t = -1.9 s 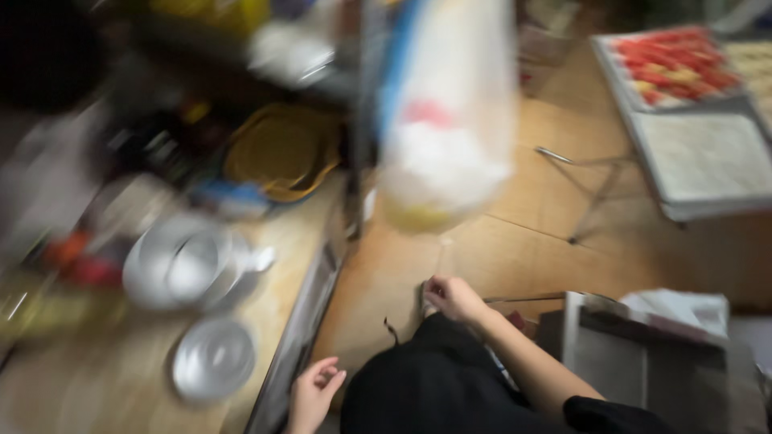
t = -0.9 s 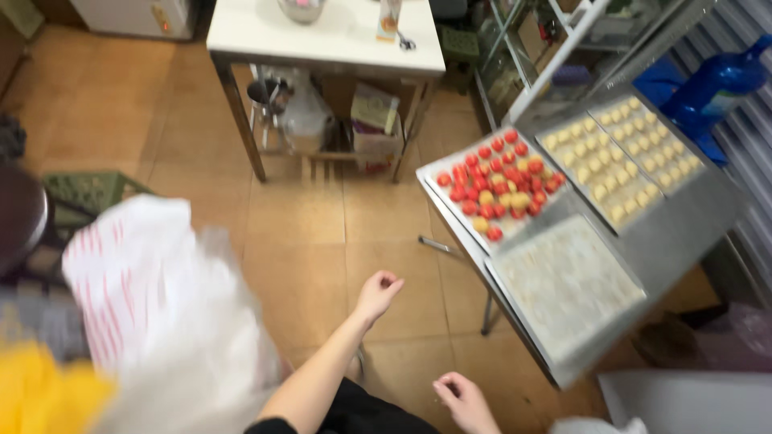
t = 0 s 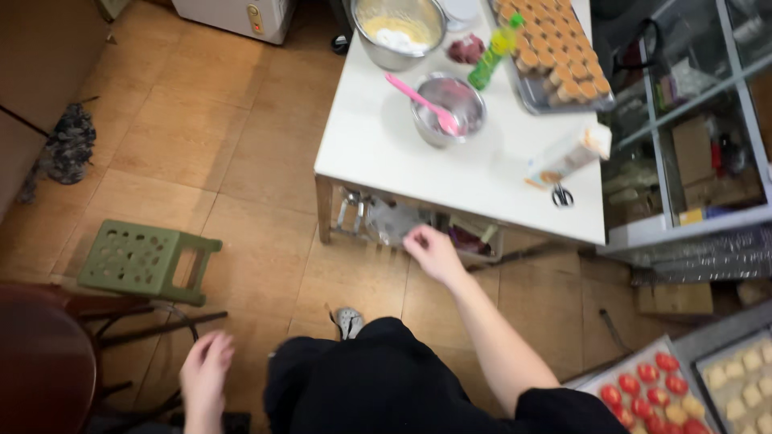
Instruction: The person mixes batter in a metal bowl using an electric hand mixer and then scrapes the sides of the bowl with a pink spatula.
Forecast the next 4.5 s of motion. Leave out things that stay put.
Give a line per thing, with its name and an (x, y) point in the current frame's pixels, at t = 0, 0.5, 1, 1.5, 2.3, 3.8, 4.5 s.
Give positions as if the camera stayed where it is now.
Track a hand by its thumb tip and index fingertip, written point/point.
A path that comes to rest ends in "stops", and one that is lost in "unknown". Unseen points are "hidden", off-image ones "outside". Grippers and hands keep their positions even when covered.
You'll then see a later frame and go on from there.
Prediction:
large metal bowl of batter: (398, 27) (398, 27) (398, 27) outside outside outside outside
left hand: (220, 330)/(221, 324) (134, 184)/(136, 185) (229, 19)/(233, 23) outside outside outside outside
right hand: (405, 242)/(410, 242) (301, 134)/(303, 137) (397, 63)/(383, 66) (411, 23)/(401, 21) outside outside outside

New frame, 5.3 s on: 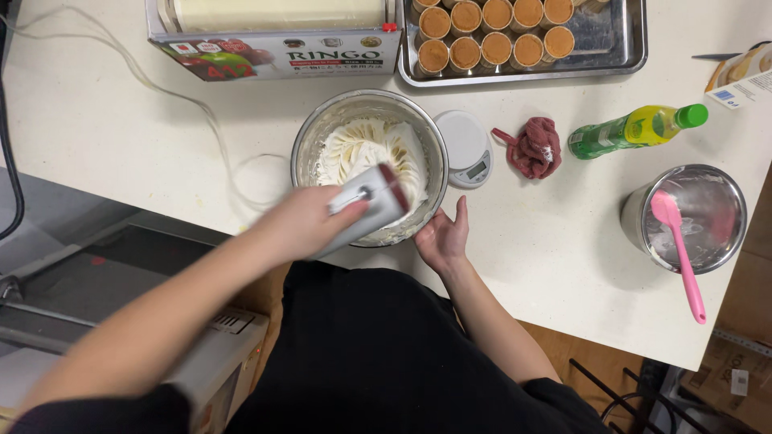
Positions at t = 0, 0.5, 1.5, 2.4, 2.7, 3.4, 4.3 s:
white and maroon electric hand mixer: (359, 207) (340, 219) (304, 208) (296, 197) (356, 220) (299, 205) (320, 224)
left hand: (365, 206)/(355, 209) (360, 218)/(347, 218) (316, 198)/(294, 207) (304, 180)/(279, 189) (360, 212)/(354, 212) (301, 196)/(279, 208) (333, 210)/(315, 218)

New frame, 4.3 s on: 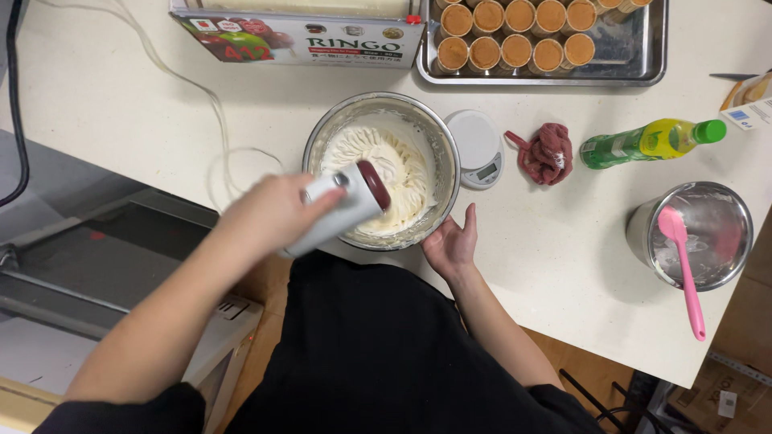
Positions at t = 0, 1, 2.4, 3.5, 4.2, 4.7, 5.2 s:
white and maroon electric hand mixer: (338, 205) (362, 175) (359, 147) (343, 216) (360, 159) (318, 186) (331, 201)
left hand: (345, 197)/(325, 204) (368, 173)/(348, 186) (372, 163)/(337, 165) (355, 224)/(336, 229) (362, 165)/(346, 172) (322, 194)/(298, 204) (338, 207)/(314, 211)

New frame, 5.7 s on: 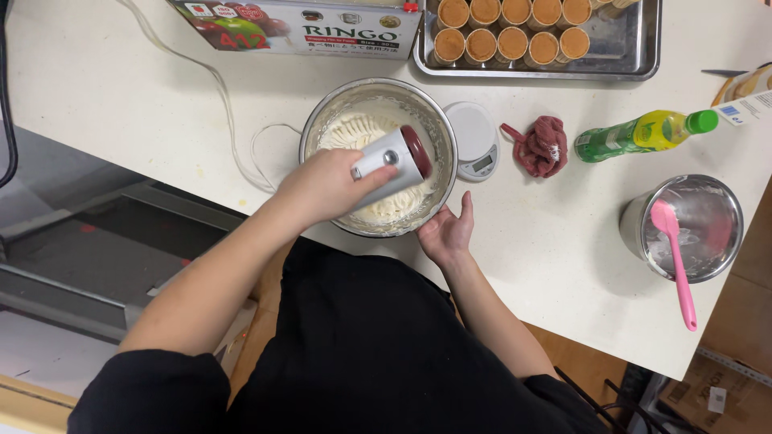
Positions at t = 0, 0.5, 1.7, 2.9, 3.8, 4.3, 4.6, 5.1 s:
large metal bowl of batter: (379, 158) (380, 160) (383, 169) (396, 158) stops
white and maroon electric hand mixer: (382, 168) (394, 159) (344, 200) (402, 187) (344, 224) (332, 215) (317, 218) (398, 202)
left hand: (394, 174)/(374, 182) (408, 169)/(388, 168) (356, 187)/(331, 197) (409, 195)/(391, 190) (348, 223)/(325, 219) (340, 216)/(320, 212) (328, 211)/(308, 211) (412, 201)/(389, 205)
right hand: (469, 193)/(424, 189) (469, 193)/(423, 187) (466, 194)/(426, 195) (482, 187)/(443, 183) (459, 240)/(442, 246) (469, 334)/(457, 339) (487, 323)/(476, 328) (495, 247)/(487, 256)

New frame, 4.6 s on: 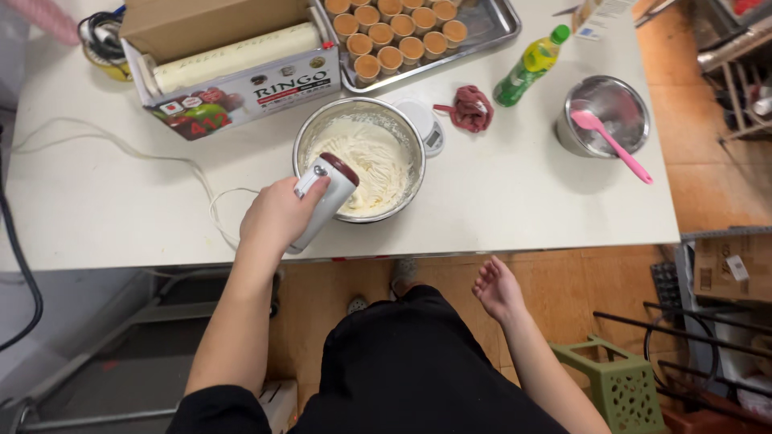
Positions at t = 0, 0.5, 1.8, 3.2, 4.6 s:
white and maroon electric hand mixer: (318, 198) (373, 164) (319, 119) (318, 142) (327, 167)
left hand: (325, 183)/(310, 200) (382, 154)/(368, 173) (321, 110)/(311, 129) (330, 151)/(306, 168) (333, 176)/(321, 192)
right hand: (495, 259)/(488, 267) (469, 194)/(466, 203) (438, 172)/(414, 176) stops

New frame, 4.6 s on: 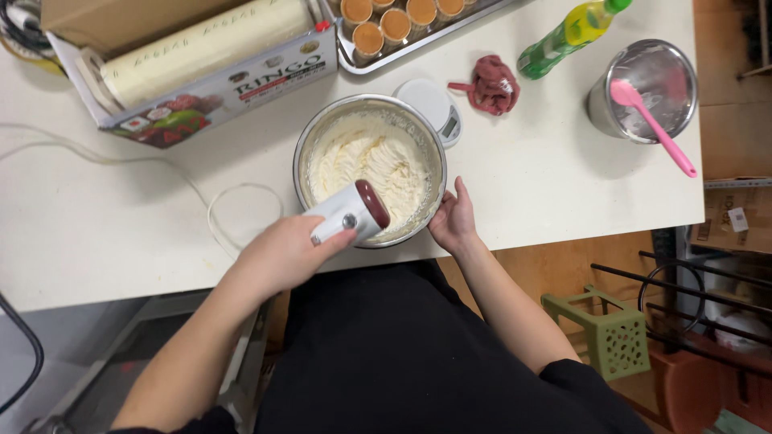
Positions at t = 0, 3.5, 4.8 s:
white and maroon electric hand mixer: (341, 218) (352, 184) (369, 194)
left hand: (352, 235)/(335, 244) (343, 190)/(345, 194) (372, 189)/(364, 201)

